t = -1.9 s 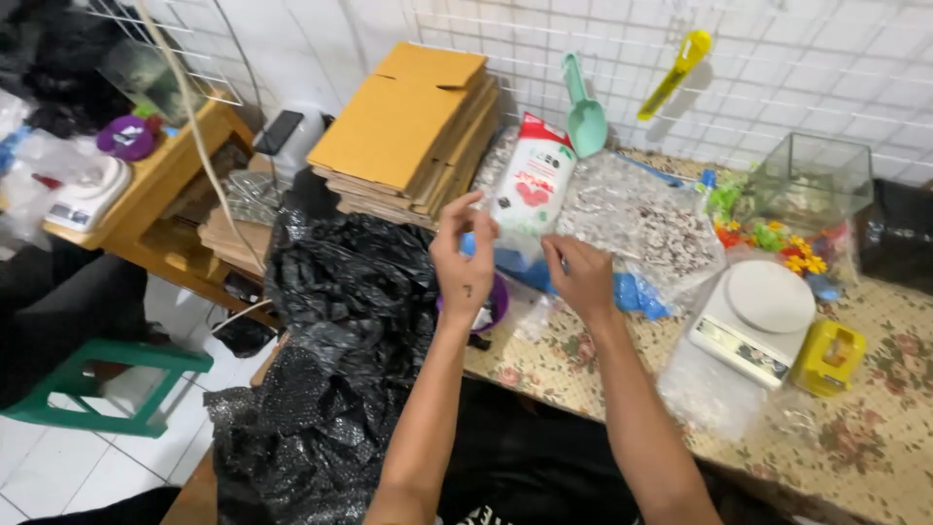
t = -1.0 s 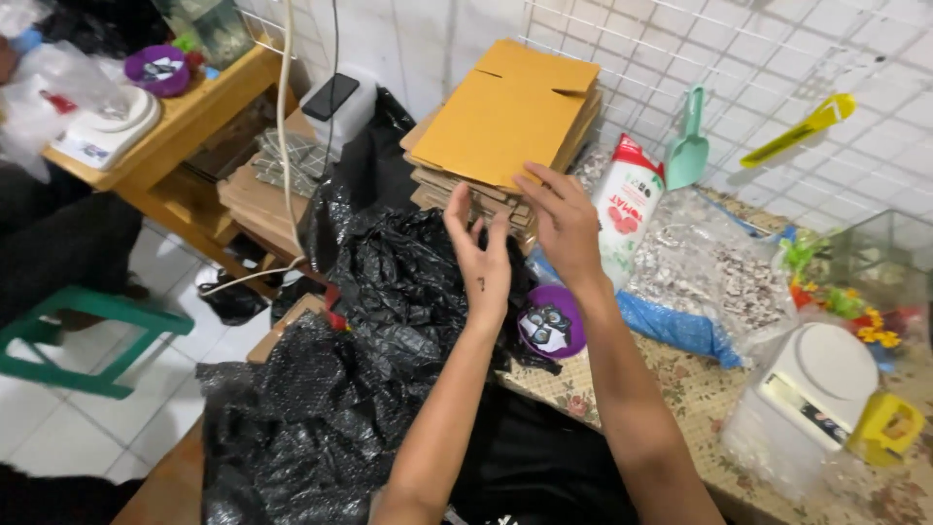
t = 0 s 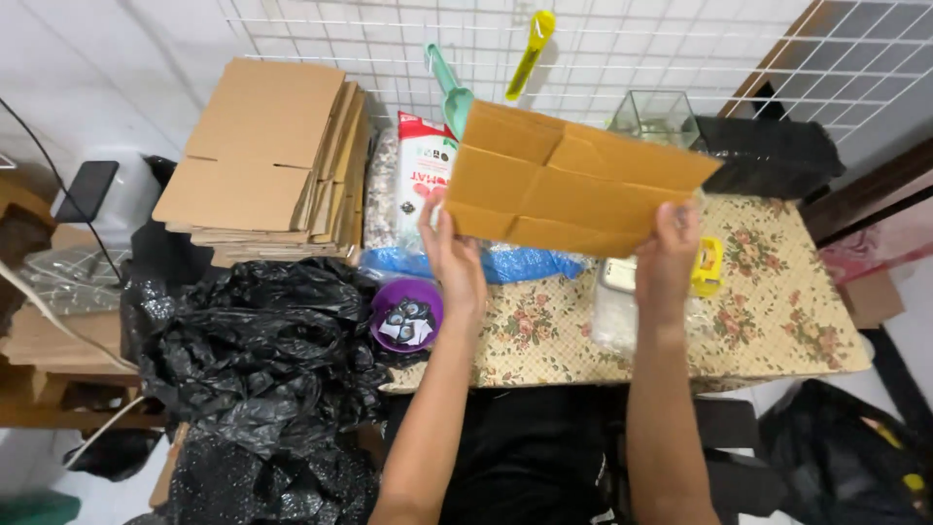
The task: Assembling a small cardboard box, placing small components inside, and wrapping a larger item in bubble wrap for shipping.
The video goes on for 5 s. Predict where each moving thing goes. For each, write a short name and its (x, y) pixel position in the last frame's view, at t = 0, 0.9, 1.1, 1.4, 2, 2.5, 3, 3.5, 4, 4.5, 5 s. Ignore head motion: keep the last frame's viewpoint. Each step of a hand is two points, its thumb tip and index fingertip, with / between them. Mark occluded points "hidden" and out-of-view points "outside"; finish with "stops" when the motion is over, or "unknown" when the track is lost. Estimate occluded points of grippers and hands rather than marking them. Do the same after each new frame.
yellow-brown cardboard box: (569, 182) (564, 207) (557, 224) (570, 223) (568, 229) (560, 231) (560, 219) (566, 222) (556, 229) (543, 224) (552, 222)
left hand: (442, 212)/(433, 197) (479, 201)/(486, 166) (476, 202)/(470, 162) (498, 204)/(502, 161) (505, 224)/(536, 179) (519, 237)/(517, 192) (517, 215)/(524, 177) (564, 225)/(550, 210) (527, 188)/(517, 173) (504, 176)/(497, 151) (504, 181)/(513, 168)
right hand: (665, 192)/(676, 183) (667, 211)/(647, 188) (689, 211)/(638, 211) (661, 202)/(640, 185) (670, 201)/(634, 185) (621, 209)/(622, 206) (611, 190)/(612, 203) (624, 194)/(623, 211) (605, 207)/(613, 191) (600, 187)/(601, 170) (605, 197)/(594, 179)

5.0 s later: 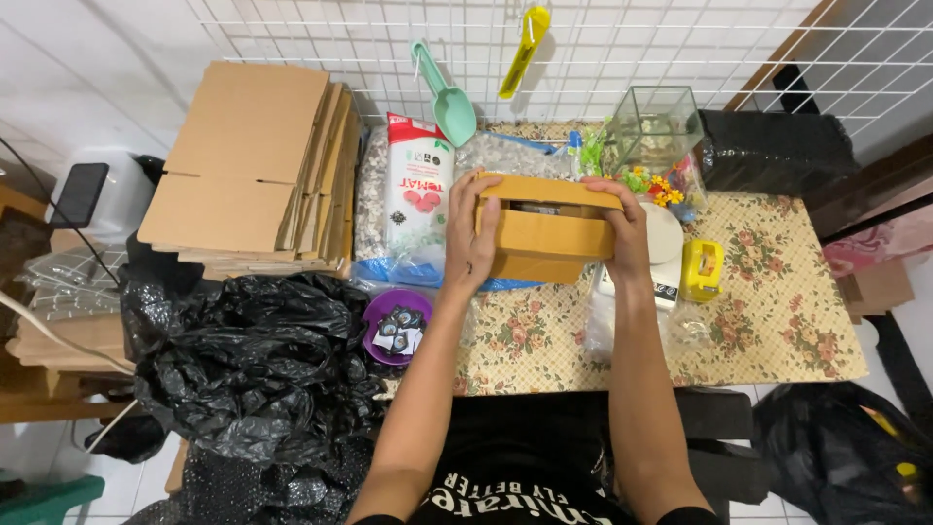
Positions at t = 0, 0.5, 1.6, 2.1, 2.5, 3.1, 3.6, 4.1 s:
yellow-brown cardboard box: (547, 227) (541, 227) (587, 189) (562, 224) (549, 229) (555, 225) (548, 200) (542, 202)
left hand: (491, 199)/(501, 182) (478, 189)/(493, 182) (505, 209)/(534, 218) (548, 222)/(523, 176) (551, 175)/(560, 161) (576, 203)/(570, 170) (570, 270)/(563, 231) (554, 266)/(543, 271)
right hand: (599, 206)/(588, 188) (594, 198)/(600, 174) (653, 174)/(608, 156) (587, 176)/(594, 157) (588, 196)/(596, 178) (607, 178)/(611, 179) (578, 150)/(584, 154) (587, 184)/(564, 144)

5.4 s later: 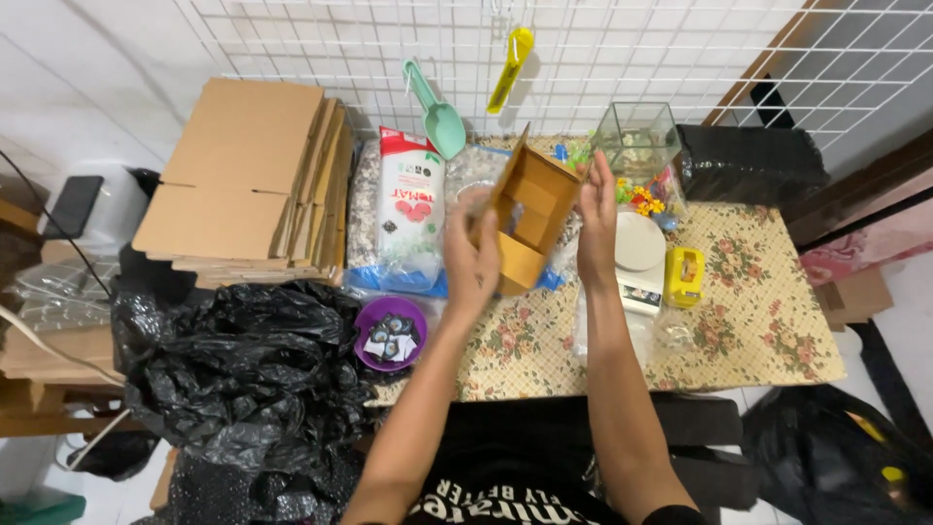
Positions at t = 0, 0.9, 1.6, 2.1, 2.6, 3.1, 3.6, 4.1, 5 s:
yellow-brown cardboard box: (531, 213) (517, 210) (516, 216) (495, 211) (503, 215) (506, 220) (487, 232) stops
left hand: (493, 214)/(488, 194) (499, 220)/(476, 217) (545, 243)/(547, 223) (546, 235)/(538, 212) (545, 274)/(534, 254) (551, 285)/(545, 272) (529, 291)/(525, 285) (533, 294)/(519, 288) (530, 293)/(516, 289)
right hand: (588, 182)/(600, 151) (567, 205)/(572, 203) (559, 196)/(559, 192) (537, 206)/(530, 195) (553, 202)/(535, 178) (543, 226)/(542, 187) (506, 204)/(499, 186) (490, 205)/(483, 164) (488, 206)/(485, 171)

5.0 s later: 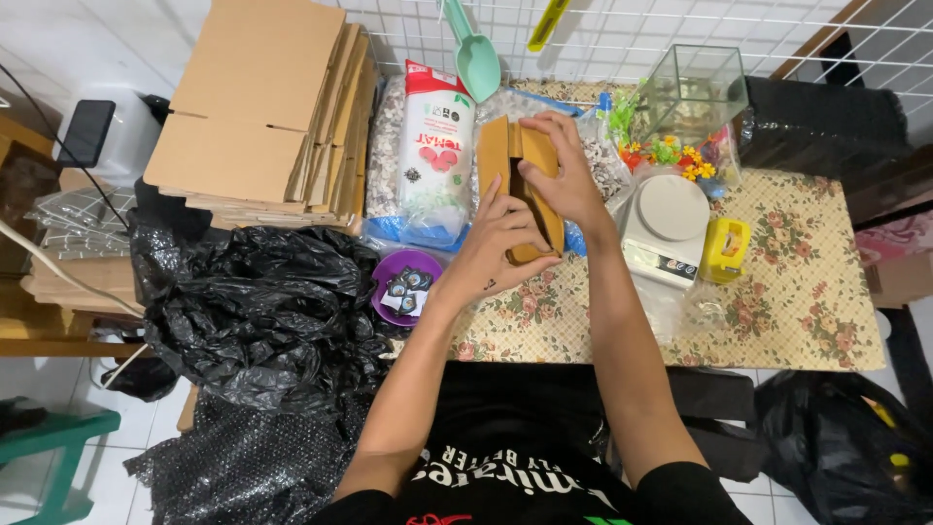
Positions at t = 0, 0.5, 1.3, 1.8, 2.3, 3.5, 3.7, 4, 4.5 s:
left hand: (560, 260)/(545, 255) (558, 251)/(546, 230) (549, 252)/(525, 254) (527, 215)/(534, 170) (516, 179)/(517, 113) (483, 145)/(506, 136) (484, 150)/(505, 145) (501, 154)/(509, 150) (499, 151)/(504, 146)
right hand: (521, 160)/(520, 120) (518, 167)/(523, 124) (515, 170)/(524, 126) (518, 197)/(521, 124) (511, 169)/(517, 119) (518, 135)/(519, 121) stops

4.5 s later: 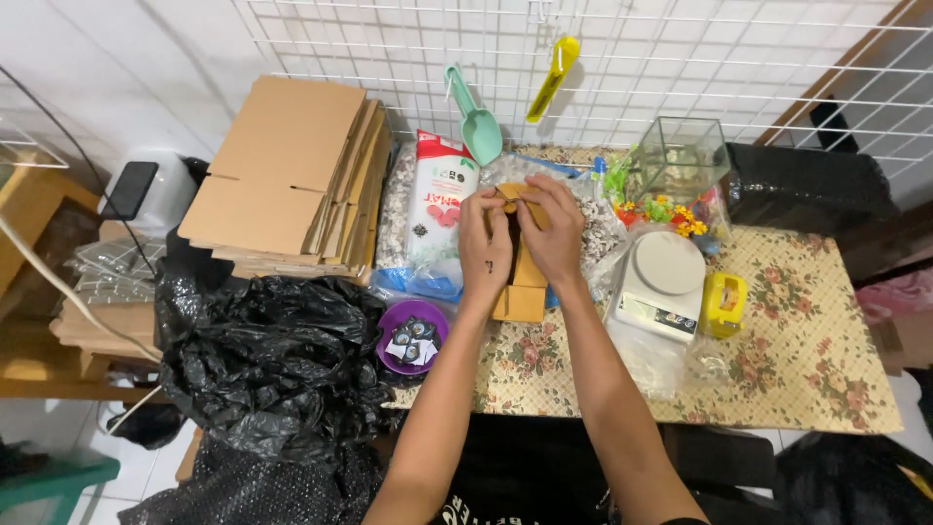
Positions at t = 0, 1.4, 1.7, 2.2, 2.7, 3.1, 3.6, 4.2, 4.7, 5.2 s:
yellow-brown cardboard box: (519, 251) (528, 252) (533, 264) (495, 218) (552, 224) (563, 232) (559, 232) (561, 236) (557, 239) (576, 228)
left hand: (496, 213)/(502, 208) (511, 200)/(520, 167) (528, 215)/(511, 160) (422, 197)/(411, 174) (515, 239)/(478, 182) (511, 230)/(502, 179) (515, 212)/(514, 200) (473, 198)/(495, 181) (476, 200)/(491, 185) (510, 216)/(509, 188)
right hand: (520, 200)/(519, 197) (552, 224)/(570, 192) (569, 231)/(587, 191) (616, 237)/(591, 206) (660, 220)/(628, 187) (661, 222)/(644, 184) (643, 224)/(624, 180) (679, 213)/(618, 190) (639, 215)/(616, 194) (632, 228)/(638, 200)

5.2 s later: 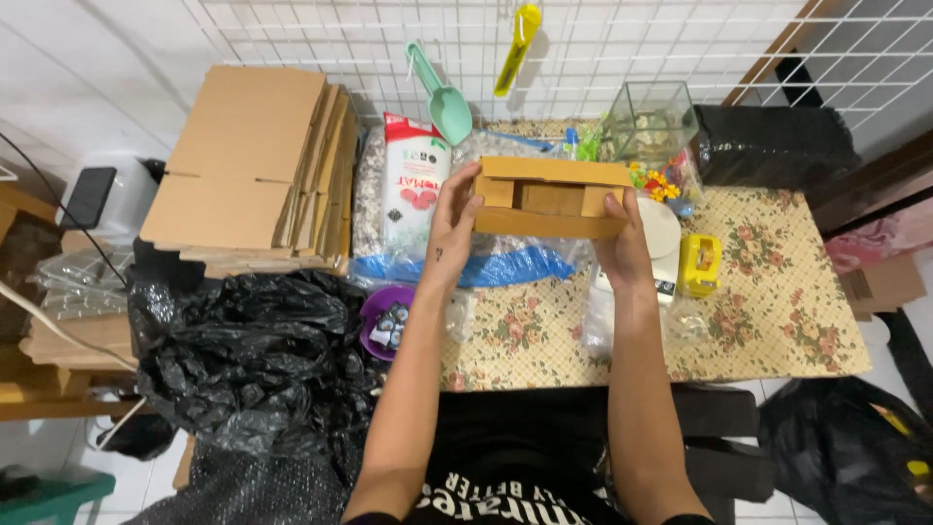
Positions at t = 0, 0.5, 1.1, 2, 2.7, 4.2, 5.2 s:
yellow-brown cardboard box: (551, 198) (527, 221) (525, 222) (531, 212) (529, 220) (532, 212) (558, 148)
left hand: (483, 191)/(479, 163) (479, 198)/(462, 201) (509, 249)/(467, 204) (459, 228)/(453, 191) (521, 218)/(527, 212) (453, 210)/(441, 175) (522, 234)/(520, 222)
right hand: (607, 195)/(611, 167) (555, 228)/(572, 199) (542, 246)/(570, 208) (617, 199)/(617, 182) (545, 233)/(540, 206) (606, 215)/(628, 175) (631, 191)/(641, 169)

